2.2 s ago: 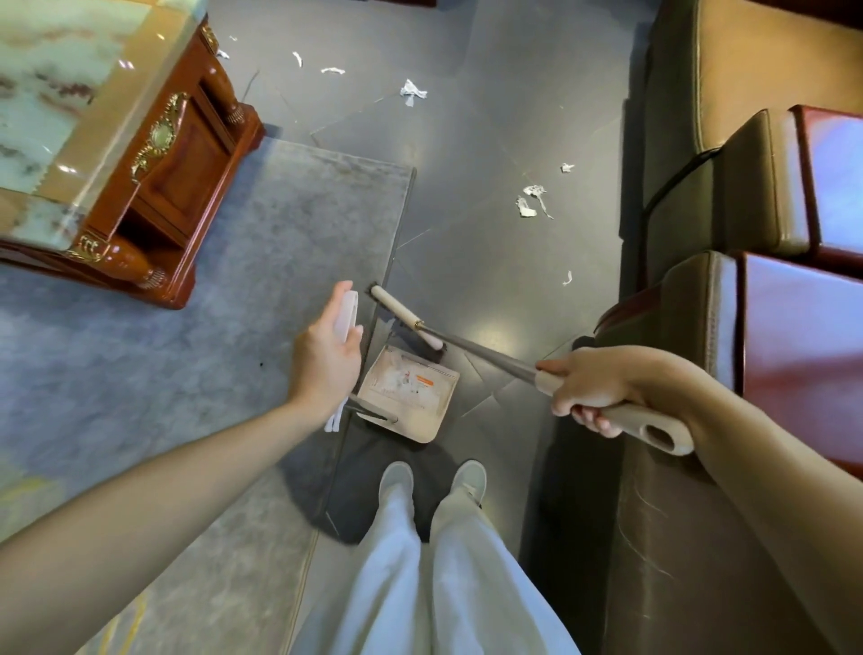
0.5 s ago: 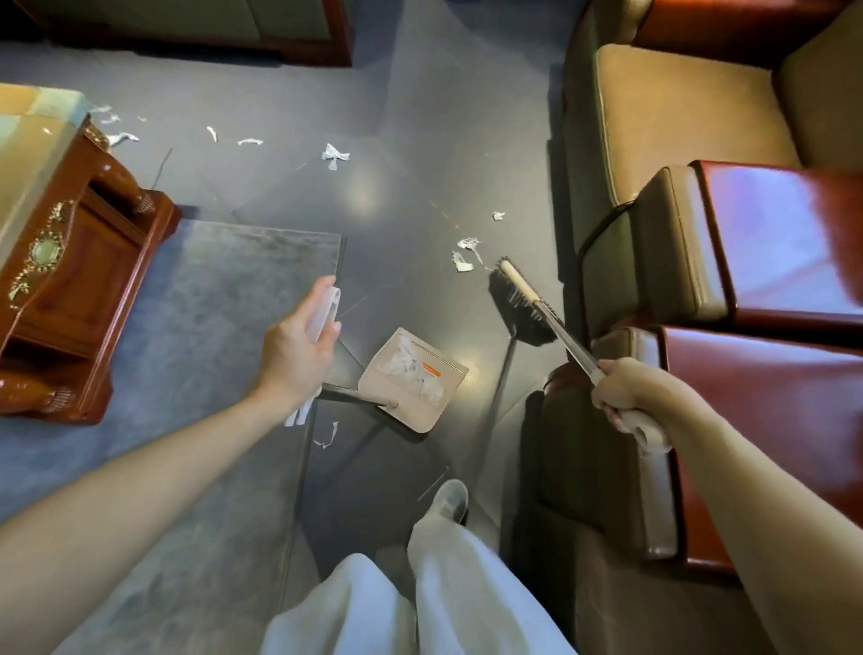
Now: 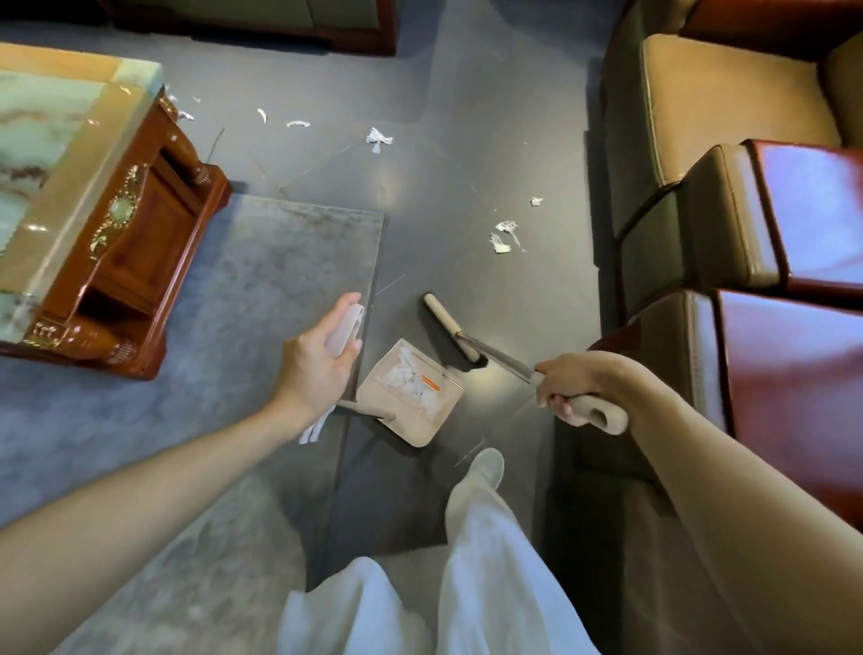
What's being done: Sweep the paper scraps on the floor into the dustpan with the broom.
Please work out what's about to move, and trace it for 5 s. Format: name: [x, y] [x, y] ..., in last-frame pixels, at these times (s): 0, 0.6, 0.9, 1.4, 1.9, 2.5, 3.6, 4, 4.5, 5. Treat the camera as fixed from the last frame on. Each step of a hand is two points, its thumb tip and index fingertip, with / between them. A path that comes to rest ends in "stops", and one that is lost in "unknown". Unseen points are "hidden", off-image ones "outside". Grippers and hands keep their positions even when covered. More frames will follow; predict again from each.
long-handled beige broom: [499, 357] [351, 567] outside [430, 647] outside outside [379, 628] outside outside outside
long-handled beige dustpan: [409, 393] outside outside outside outside outside outside outside outside outside
left hand: [354, 341]/[358, 294] [219, 633]/[213, 574] [225, 587]/[214, 534] [205, 647]/[194, 594] outside/[182, 634] outside outside/[208, 641] outside/[211, 624] outside/[230, 650] outside
right hand: [539, 403]/[529, 397] outside/[400, 605] outside outside outside outside outside outside outside outside

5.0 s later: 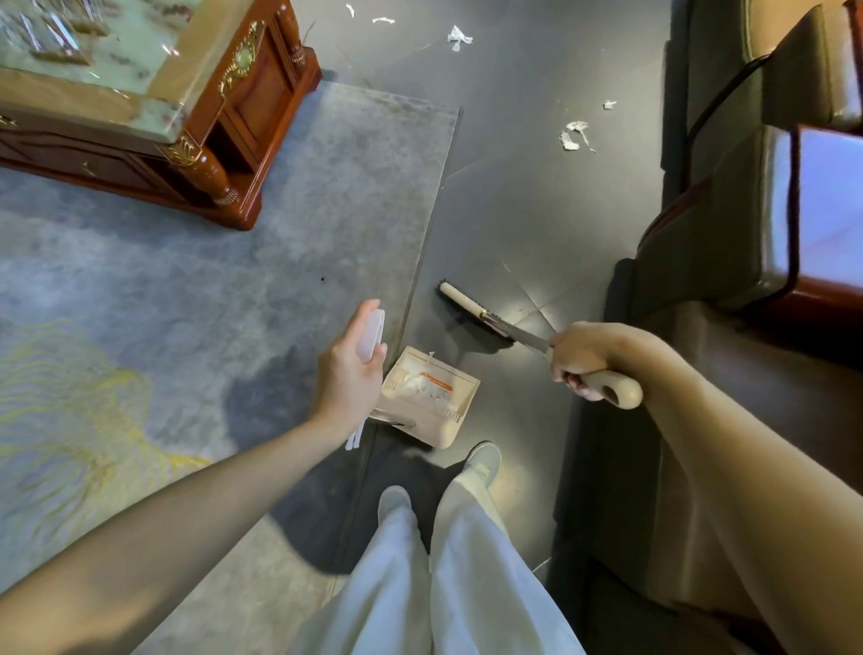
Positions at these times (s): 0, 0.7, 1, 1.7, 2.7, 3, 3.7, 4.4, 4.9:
long-handled beige broom: [519, 335] [597, 225] [655, 60] outside outside outside outside outside outside
long-handled beige dustpan: [426, 397] [490, 253] [544, 121] outside outside outside outside outside outside
left hand: [377, 346]/[375, 301] [452, 186]/[452, 141] [509, 47]/[510, 2] outside outside outside outside outside outside
right hand: [557, 376]/[546, 371] [650, 258]/[626, 261] [697, 93]/[683, 104] outside outside outside outside outside outside

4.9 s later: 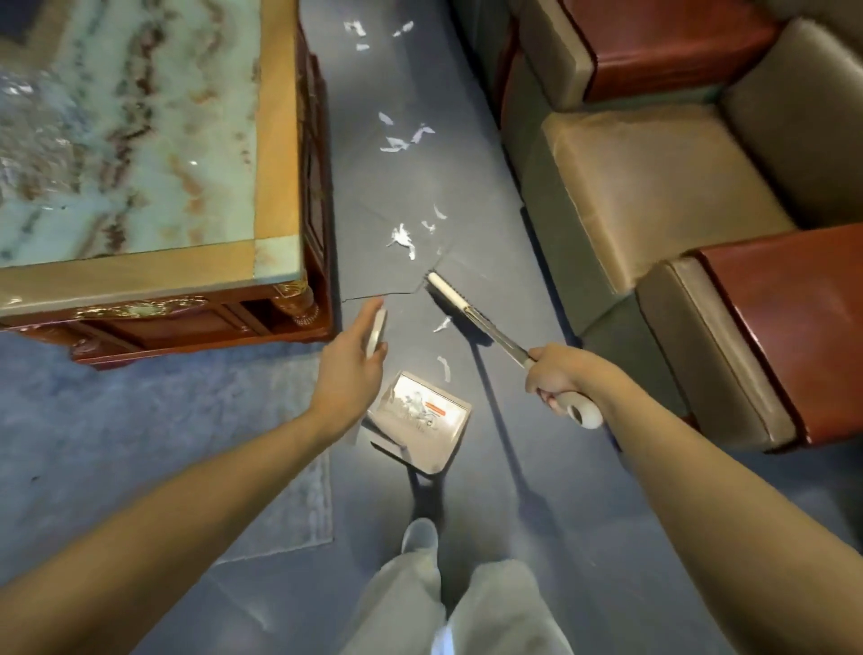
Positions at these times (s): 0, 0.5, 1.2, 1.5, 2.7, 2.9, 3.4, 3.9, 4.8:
long-handled beige broom: [502, 339] [544, 306] [502, 96] [481, 91] outside outside outside outside outside
long-handled beige dustpan: [418, 423] [497, 326] [457, 158] [429, 126] outside outside outside outside outside
left hand: [380, 343]/[379, 296] [420, 258]/[412, 214] [390, 122]/[381, 83] [362, 94]/[355, 53] outside outside outside outside outside
right hand: [531, 394]/[526, 385] [605, 321]/[568, 319] [542, 116]/[522, 128] [518, 99]/[508, 116] outside outside outside outside outside

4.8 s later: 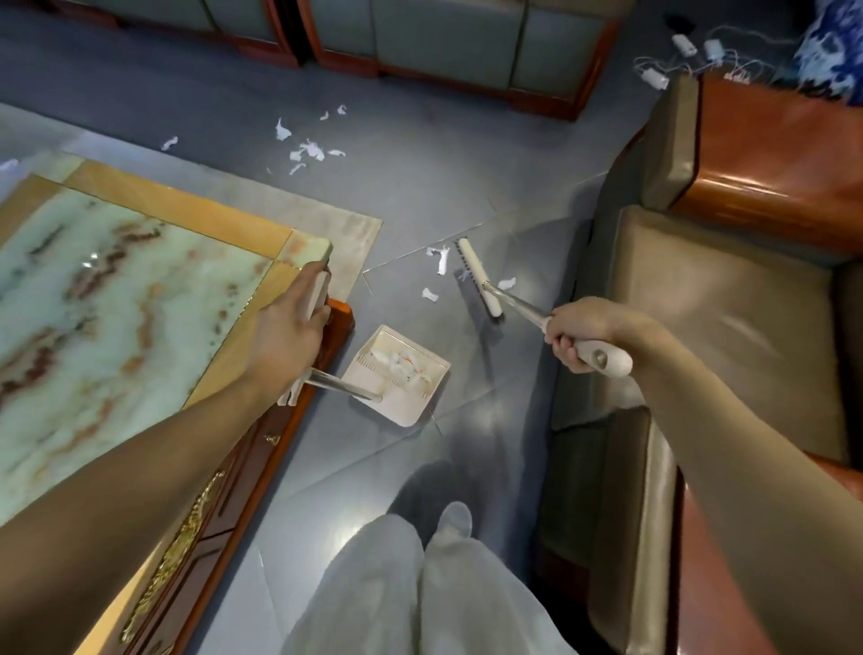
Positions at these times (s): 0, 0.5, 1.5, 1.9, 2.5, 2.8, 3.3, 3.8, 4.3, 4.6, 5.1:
long-handled beige broom: [520, 308] [504, 230] [476, 181] [487, 143] outside outside outside outside outside outside outside
long-handled beige dustpan: [395, 375] [405, 272] [410, 188] [442, 160] [392, 21] outside outside outside outside outside outside
pile of torn white paper scraps: [309, 149] [309, 149] [309, 149] [309, 149] [309, 149] [309, 149] [309, 149] [309, 149] [309, 149] [311, 147] [332, 155]
left hand: [328, 301]/[321, 259] [363, 204]/[363, 171] [363, 145]/[360, 111] [392, 111]/[384, 79] outside outside outside outside outside outside outside
right hand: [548, 343]/[548, 340] [519, 269]/[515, 274] [504, 209]/[503, 212] [530, 163]/[519, 152] outside outside outside outside outside outside outside

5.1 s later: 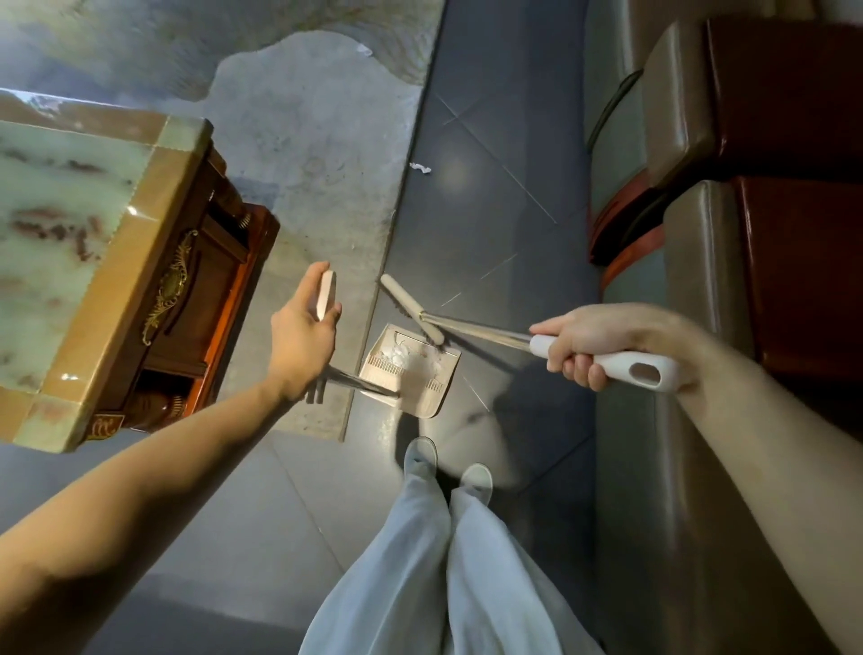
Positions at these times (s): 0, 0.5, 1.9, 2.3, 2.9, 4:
long-handled beige broom: [485, 334] [471, 224] outside outside outside outside
long-handled beige dustpan: [409, 371] [380, 289] [435, 34] outside outside outside
pile of torn white paper scraps: [415, 355] [406, 313] [420, 205] [420, 146] [377, 83] [350, 78]
curled white paper scrap: [419, 167] [419, 167] hidden outside outside hidden
left hand: [333, 304]/[327, 263] [305, 235]/[296, 191] outside outside outside outside
right hand: [553, 361]/[522, 328] [518, 240]/[501, 226] outside outside outside outside

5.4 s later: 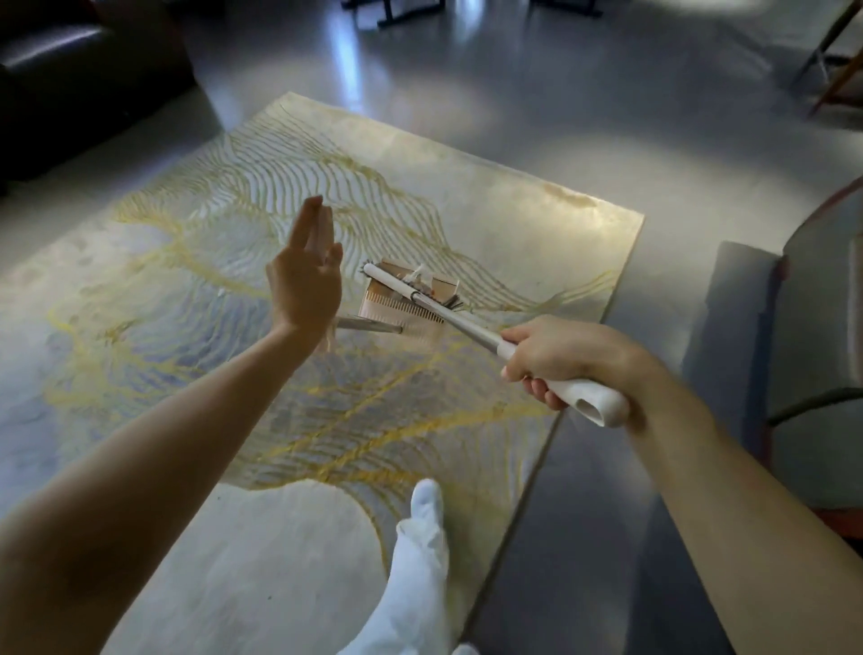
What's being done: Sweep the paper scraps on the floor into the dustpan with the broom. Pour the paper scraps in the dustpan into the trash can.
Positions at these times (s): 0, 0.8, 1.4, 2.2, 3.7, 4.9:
long-handled beige broom: [465, 324] [448, 41] outside outside outside outside
long-handled beige dustpan: [405, 303] [413, 24] outside outside outside outside
pile of torn white paper scraps: [419, 278] [418, 9] outside outside outside outside
left hand: [331, 244]/[311, 196] outside outside outside outside outside
right hand: [507, 373]/[491, 358] [472, 57]/[464, 60] outside outside outside outside

